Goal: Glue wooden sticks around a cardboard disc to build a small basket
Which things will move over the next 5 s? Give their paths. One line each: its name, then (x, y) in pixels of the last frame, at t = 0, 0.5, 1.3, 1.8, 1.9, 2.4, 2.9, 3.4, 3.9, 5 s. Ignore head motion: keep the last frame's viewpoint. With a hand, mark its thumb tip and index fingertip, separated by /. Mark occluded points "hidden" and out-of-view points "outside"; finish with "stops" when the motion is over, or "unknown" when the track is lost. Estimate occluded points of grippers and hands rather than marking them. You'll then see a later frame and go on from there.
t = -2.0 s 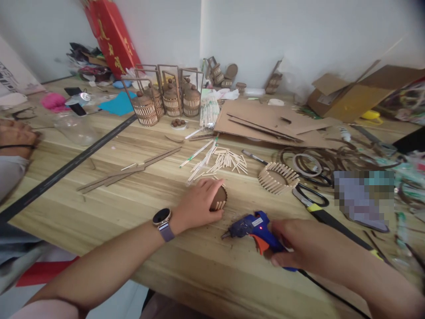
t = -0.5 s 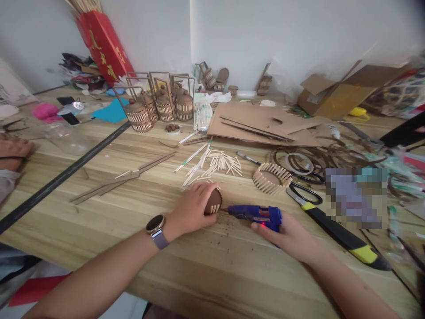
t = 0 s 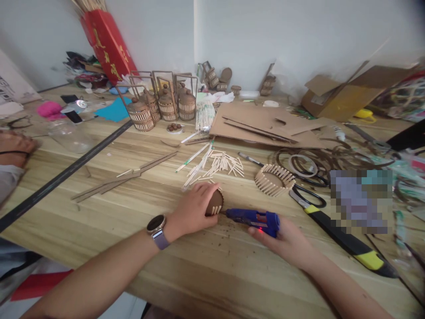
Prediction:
blue hot glue gun: (257, 219) (255, 218) (255, 219) (255, 220) (255, 219) (254, 227) (246, 229) stops
right hand: (248, 227)/(245, 227) (246, 227)/(245, 227) (246, 226)/(246, 228) (245, 226)/(246, 228) (245, 224)/(244, 223) (263, 239)/(255, 235) (246, 185)/(235, 181) (240, 182)/(237, 185) (226, 205)/(226, 205) (223, 207)/(220, 208)

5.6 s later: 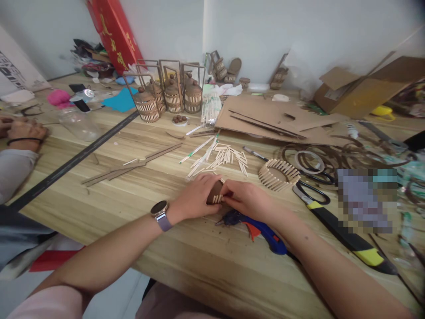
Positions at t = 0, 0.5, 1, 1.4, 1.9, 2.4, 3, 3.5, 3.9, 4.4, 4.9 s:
blue hot glue gun: (248, 220) (248, 220) (248, 220) (252, 209) (266, 200) (257, 207) (254, 207) (255, 208) (254, 207) (265, 202) (251, 221)
right hand: (225, 198)/(223, 200) (226, 198)/(223, 198) (259, 230)/(269, 231) (269, 227)/(268, 223) (254, 213)/(255, 214) (247, 213)/(241, 209) (245, 212)/(241, 209) (245, 212)/(240, 209) (246, 212)/(240, 209) (256, 207)/(256, 213) (252, 222)/(258, 226)

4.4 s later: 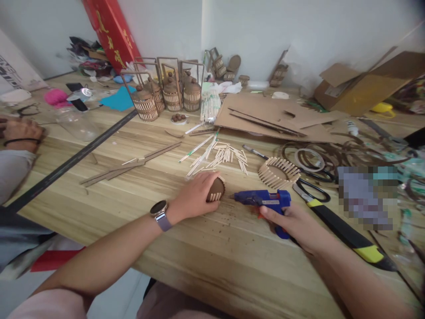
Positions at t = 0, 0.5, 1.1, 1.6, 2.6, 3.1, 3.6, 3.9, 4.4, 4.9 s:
blue hot glue gun: (265, 200) (251, 219) (249, 217) (249, 217) (259, 210) (255, 211) (255, 211) (254, 211) (255, 212) (259, 211)
right hand: (256, 206)/(256, 212) (252, 221)/(258, 224) (228, 179)/(223, 176) (261, 228)/(269, 227) (249, 219)/(248, 218) (246, 218)/(248, 220) (245, 217)/(249, 221) (246, 218)/(248, 221) (245, 217)/(247, 220) (257, 217)/(257, 219)

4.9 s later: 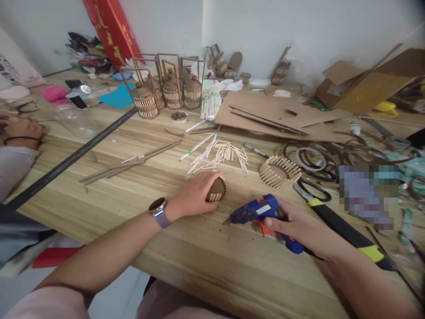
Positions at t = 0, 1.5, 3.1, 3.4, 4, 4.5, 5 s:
blue hot glue gun: (260, 210) (256, 221) (256, 221) (256, 221) (262, 206) (266, 195) (266, 198)
short wooden stick: hidden (235, 186) (220, 195) (221, 195) hidden hidden hidden
right hand: (259, 217)/(259, 219) (235, 183)/(235, 185) (224, 195)/(223, 197) (225, 197)/(222, 194) unknown

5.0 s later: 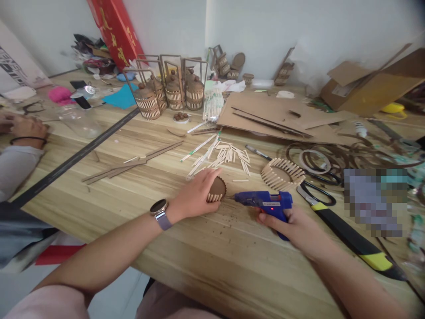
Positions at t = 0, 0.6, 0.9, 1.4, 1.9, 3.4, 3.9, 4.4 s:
blue hot glue gun: (268, 201) (259, 211) (258, 211) (257, 210) (256, 210) (252, 226) (248, 225) (248, 225)
short wooden stick: (241, 181) (241, 181) (241, 181) (241, 181) (241, 181) (241, 181) (239, 180) (236, 189)
right hand: (254, 214)/(254, 217) (249, 216)/(243, 211) (249, 215)/(244, 211) (249, 215)/(244, 211) (249, 215)/(243, 212) (251, 230)/(254, 234) (243, 182)/(237, 181) (237, 186)/(234, 190)

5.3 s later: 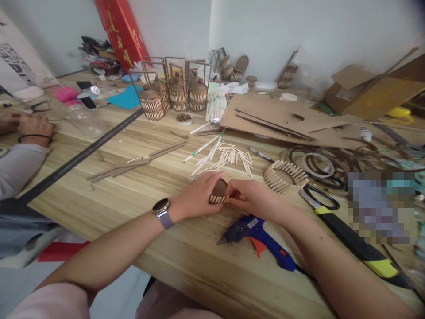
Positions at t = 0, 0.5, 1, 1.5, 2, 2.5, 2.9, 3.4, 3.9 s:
blue hot glue gun: (250, 228) (250, 228) (250, 228) (250, 228) (251, 227) (270, 210) (277, 204) (262, 214) (259, 214)
left hand: (219, 204)/(228, 174) (218, 204)/(227, 174) (219, 204)/(228, 175) (218, 204)/(227, 173) (223, 207)/(223, 166) stops
right hand: (228, 199)/(228, 202) (227, 198)/(225, 202) (227, 199)/(226, 202) (249, 190)/(238, 188) (267, 248)/(273, 244) (278, 228)/(277, 222) (263, 216)/(259, 218) (250, 218)/(248, 220) (249, 218)/(248, 220)

